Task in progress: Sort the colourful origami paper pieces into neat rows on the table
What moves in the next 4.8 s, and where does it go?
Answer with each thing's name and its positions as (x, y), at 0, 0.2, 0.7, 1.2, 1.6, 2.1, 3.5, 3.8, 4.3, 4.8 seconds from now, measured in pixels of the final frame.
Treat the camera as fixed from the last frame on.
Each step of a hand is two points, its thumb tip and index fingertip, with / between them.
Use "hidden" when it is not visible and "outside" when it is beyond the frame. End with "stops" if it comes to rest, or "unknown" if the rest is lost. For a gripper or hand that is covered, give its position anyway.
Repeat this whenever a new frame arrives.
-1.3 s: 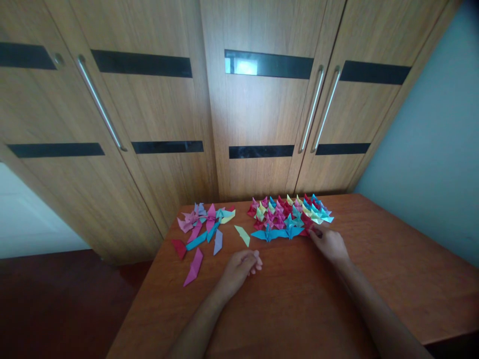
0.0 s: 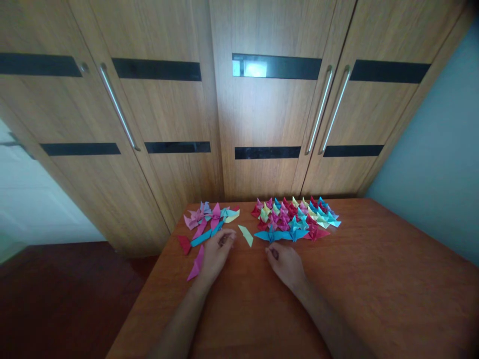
light pink origami crane: (195, 218) (195, 218) (194, 218) (197, 222) (214, 216) (223, 222) (264, 252) (263, 255) (265, 257) (265, 252)
left hand: (234, 235)/(235, 234) (203, 223)/(202, 220) (185, 218)/(181, 215) (190, 226)/(190, 226) (210, 224)/(210, 223) (213, 229)/(211, 227) (253, 257)/(256, 259) (256, 260)/(260, 264) (260, 258)/(260, 265) (253, 253)/(251, 259)
right hand: (270, 249)/(270, 256) (270, 251)/(271, 259) (270, 250)/(271, 258) (270, 250)/(270, 258) (270, 250)/(271, 259) (271, 249)/(271, 259) (270, 251)/(270, 258) (269, 255)/(267, 260) (272, 257)/(270, 263) (284, 246)/(285, 254)

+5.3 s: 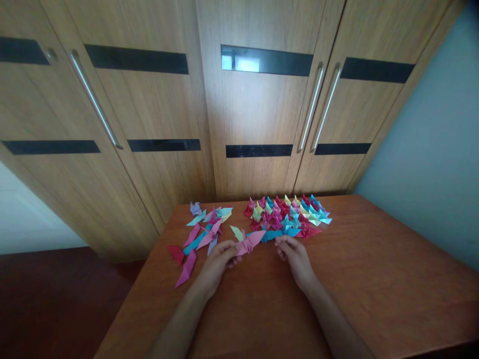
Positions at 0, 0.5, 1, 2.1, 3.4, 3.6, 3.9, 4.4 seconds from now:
light pink origami crane: (248, 243) (257, 252) (327, 229) (331, 233) (326, 227) (327, 227) (326, 229) (330, 229)
left hand: (241, 247)/(239, 256) (253, 253)/(252, 263) (255, 255)/(254, 266) (254, 256)/(254, 265) (255, 258)/(255, 265) (255, 258)/(255, 265) (255, 259)/(254, 266) (215, 249)/(217, 249)
right hand: (278, 240)/(277, 247) (266, 255)/(264, 257) (334, 236)/(336, 235) (335, 238)/(337, 241) (331, 231)/(334, 233) (331, 232)/(334, 233) (330, 231)/(331, 231) (268, 255)/(267, 262)

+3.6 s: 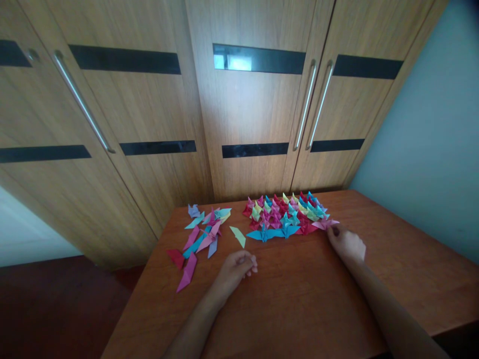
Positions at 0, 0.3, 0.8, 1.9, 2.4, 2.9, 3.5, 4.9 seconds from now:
light pink origami crane: (212, 234) (212, 234) (212, 234) (212, 234) (219, 233) (220, 235) (274, 250) (266, 259)
left hand: (256, 258)/(256, 265) (256, 258)/(256, 266) (215, 251)/(218, 251) (214, 235)/(210, 223) (210, 239)/(212, 233) (212, 235)/(214, 234) (264, 263)/(268, 256) (255, 262)/(258, 266)
right hand: (329, 228)/(332, 229) (328, 227)/(329, 227) (269, 254)/(268, 261) (270, 255)/(268, 262) (270, 255)/(269, 263) (269, 255)/(268, 262) (273, 250)/(272, 258) (283, 252)/(284, 260)

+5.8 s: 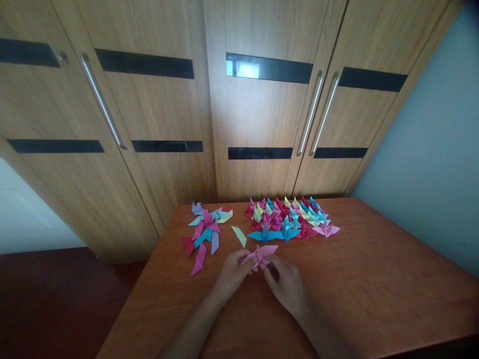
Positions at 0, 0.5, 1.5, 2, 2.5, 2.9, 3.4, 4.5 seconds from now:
light pink origami crane: (260, 256) (267, 255) (327, 238) stops
magenta origami crane: (208, 220) (208, 220) (208, 220) (208, 220) (208, 220) (208, 220) (211, 221) (269, 271)
left hand: (258, 259)/(258, 265) (262, 261)/(265, 269) (261, 264)/(263, 268) (261, 263)/(263, 268) (259, 263)/(262, 268) (227, 235)/(229, 236) (210, 222)/(211, 221) (261, 260)/(261, 255)
right hand: (265, 267)/(263, 268) (273, 258)/(275, 270) (331, 244)/(335, 249) (329, 242)/(334, 248) (302, 242)/(303, 245) (265, 259)/(266, 265) (266, 258)/(267, 265) (268, 258)/(267, 252)

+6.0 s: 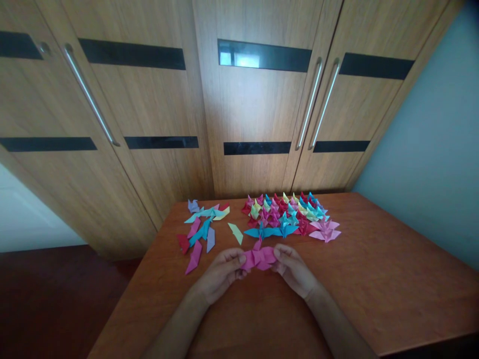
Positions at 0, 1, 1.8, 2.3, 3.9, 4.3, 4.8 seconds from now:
magenta origami crane: (260, 257) (258, 251) (303, 237) (301, 237) (306, 237) stops
mint green origami crane: (209, 212) (209, 212) (209, 212) (209, 212) (209, 212) (214, 211) (220, 204)
left hand: (246, 258)/(245, 264) (253, 255)/(251, 264) (254, 257)/(254, 266) (254, 259)/(255, 267) (209, 215)/(212, 209) (210, 213)/(213, 213) (215, 210)/(211, 198)
right hand: (275, 252)/(276, 259) (266, 257)/(263, 260) (309, 246)/(311, 247) (308, 244)/(311, 246) (256, 251)/(256, 257) stops

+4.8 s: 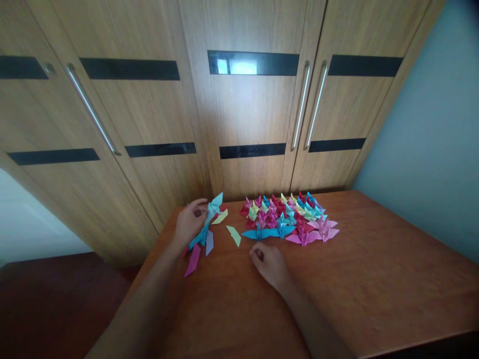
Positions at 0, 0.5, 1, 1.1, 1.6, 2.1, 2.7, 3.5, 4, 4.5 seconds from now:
mint green origami crane: (213, 207) (245, 249) (245, 255) (244, 257) (244, 261) (249, 257) (244, 251) (245, 248) (261, 243) (274, 245)
left hand: (212, 213)/(208, 202) (250, 259)/(246, 243) (241, 254)/(242, 249) (242, 257)/(243, 256) (245, 264)/(245, 267) (243, 261)/(245, 265) (235, 251)/(234, 260) (239, 251)/(241, 260) (241, 250)/(244, 261) (242, 252)/(246, 263)
right hand: (253, 252)/(253, 258) (253, 252)/(249, 252) (253, 253)/(253, 258) (253, 253)/(253, 258) (252, 256)/(250, 260) (263, 246)/(264, 257) (266, 240)/(269, 253) (256, 251)/(256, 254) (270, 252)/(270, 254) (282, 250)/(283, 252)

